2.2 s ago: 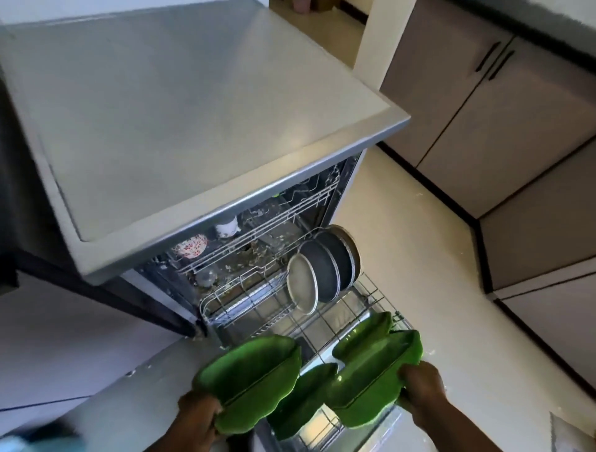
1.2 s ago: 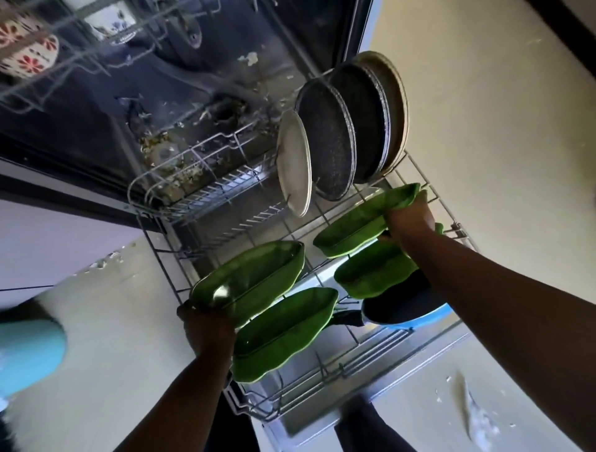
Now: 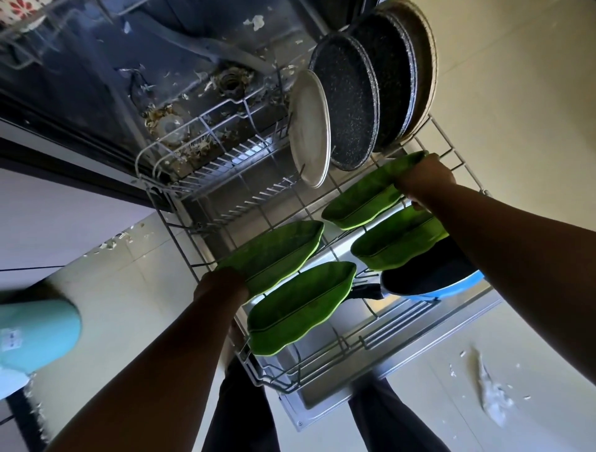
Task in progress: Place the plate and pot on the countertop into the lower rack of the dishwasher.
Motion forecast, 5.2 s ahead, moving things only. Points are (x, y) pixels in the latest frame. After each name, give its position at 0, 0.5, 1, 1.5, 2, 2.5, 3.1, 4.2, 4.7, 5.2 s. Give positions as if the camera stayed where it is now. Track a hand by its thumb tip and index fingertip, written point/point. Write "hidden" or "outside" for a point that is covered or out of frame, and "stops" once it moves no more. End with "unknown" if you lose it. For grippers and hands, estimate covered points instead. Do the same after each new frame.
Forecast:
wire dishwasher rack: (310, 231) (310, 231) (310, 231) (310, 231) (325, 218) (274, 123) (230, 65) (240, 90) stops
steel dishwasher door: (341, 310) (341, 310) (341, 310) (341, 310) (341, 310) (341, 310) (341, 310) (341, 250) (365, 244) (367, 36)
right hand: (398, 179)/(417, 172) (396, 178)/(424, 161) (376, 225)/(396, 191) (429, 330)/(421, 342) (434, 275)/(404, 271) (362, 175)/(338, 179) (330, 110)/(314, 128) (459, 321)/(436, 328) unknown

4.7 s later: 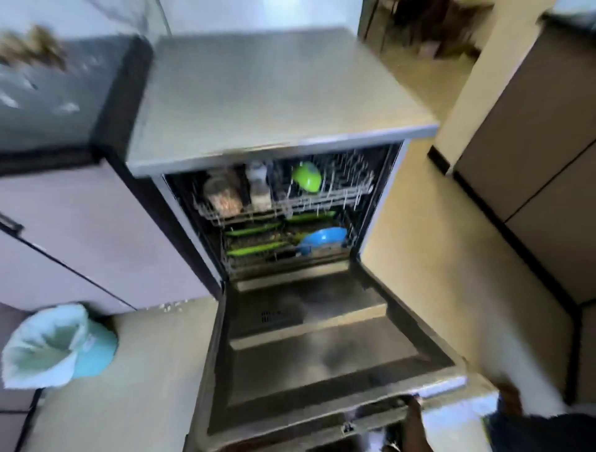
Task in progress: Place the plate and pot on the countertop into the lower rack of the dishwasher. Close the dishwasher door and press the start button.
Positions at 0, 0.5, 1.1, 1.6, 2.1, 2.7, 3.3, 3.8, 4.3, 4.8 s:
steel dishwasher door: (321, 349) (318, 272) (301, 220) (299, 222) (289, 232) stops
left hand: (382, 425)/(374, 412) (215, 293)/(200, 278) (234, 179)/(215, 131) (236, 173)/(239, 121) (242, 170)/(238, 120) (213, 128)/(202, 135) (124, 108)/(116, 85) (98, 50)/(99, 32) outside outside

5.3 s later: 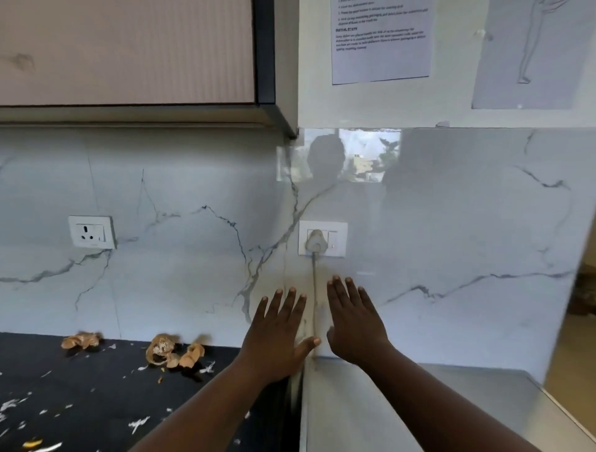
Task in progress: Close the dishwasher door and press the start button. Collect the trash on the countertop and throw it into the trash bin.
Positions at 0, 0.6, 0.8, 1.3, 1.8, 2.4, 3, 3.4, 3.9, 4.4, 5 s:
left hand: (319, 335)/(303, 289) outside outside outside outside outside outside outside outside outside outside
right hand: (330, 319)/(332, 276) outside outside outside outside outside outside outside outside outside outside

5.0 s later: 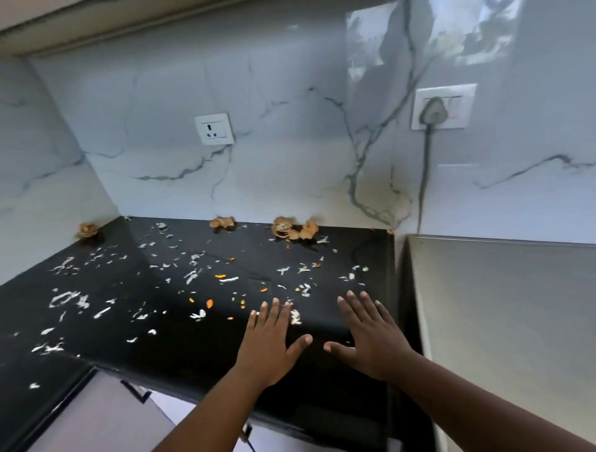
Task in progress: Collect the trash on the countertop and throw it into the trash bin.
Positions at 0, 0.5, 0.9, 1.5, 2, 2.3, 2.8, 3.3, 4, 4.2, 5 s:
small brown onion peel: (222, 223) (222, 223) (222, 223) (227, 222) (228, 223) (213, 221) (132, 284) (90, 405) outside outside hidden
large clump of onion peels: (294, 228) (294, 228) (294, 228) (276, 229) (280, 228) (273, 222) (152, 269) (93, 382) outside outside hidden
left hand: (309, 335)/(286, 297) (221, 275)/(216, 253) (218, 253)/(213, 238) (236, 224)/(231, 210) (223, 219)/(227, 216) (205, 219)/(210, 218) (108, 290)/(117, 285) (58, 403)/(93, 400) outside outside outside
right hand: (326, 341)/(341, 291) (256, 294)/(281, 262) (266, 236)/(283, 220) (280, 232)/(276, 220) (285, 225)/(283, 226) (274, 224)/(271, 222) (153, 275)/(148, 267) (87, 394)/(80, 391) outside outside outside/(168, 451)

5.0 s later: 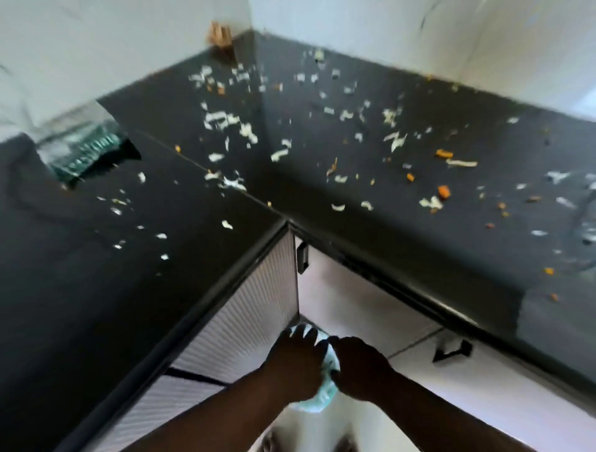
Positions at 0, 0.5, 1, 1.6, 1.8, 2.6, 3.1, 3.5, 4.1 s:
crumpled brown onion peel: (220, 34) (220, 34) (220, 34) (220, 34) (220, 34) (215, 44) (201, 48) (206, 95) (226, 136)
green and clear plastic packet: (81, 143) (81, 143) (81, 143) (81, 143) (81, 143) (81, 138) (75, 123) (63, 128) outside
left hand: (319, 400)/(307, 371) (225, 210)/(211, 160) (41, 183)/(5, 131) (97, 153)/(41, 118) (121, 137)/(67, 112) (139, 141)/(111, 145) (124, 123)/(87, 117) (101, 123)/(86, 113) outside
right hand: (328, 365)/(331, 333) (215, 221)/(227, 175) (122, 191)/(141, 120) (150, 147)/(172, 110) (179, 123)/(193, 101) (207, 46)/(215, 36) (201, 54)/(193, 29) (206, 103)/(200, 66) (223, 140)/(225, 89)

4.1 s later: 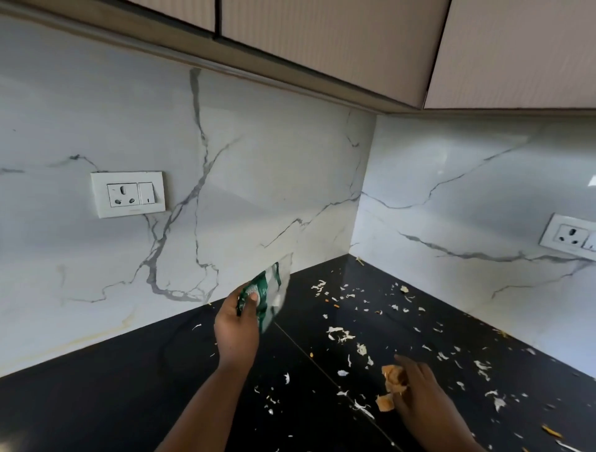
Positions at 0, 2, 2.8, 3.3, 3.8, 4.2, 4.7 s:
crumpled brown onion peel: (391, 386) outside outside hidden hidden hidden hidden
green and clear plastic packet: (267, 293) outside outside outside hidden hidden hidden
left hand: (253, 293)/(256, 288) outside outside outside outside outside/(196, 426) (233, 411)/(207, 380)
right hand: (389, 389)/(392, 349) outside outside outside outside outside (269, 428)/(275, 373)

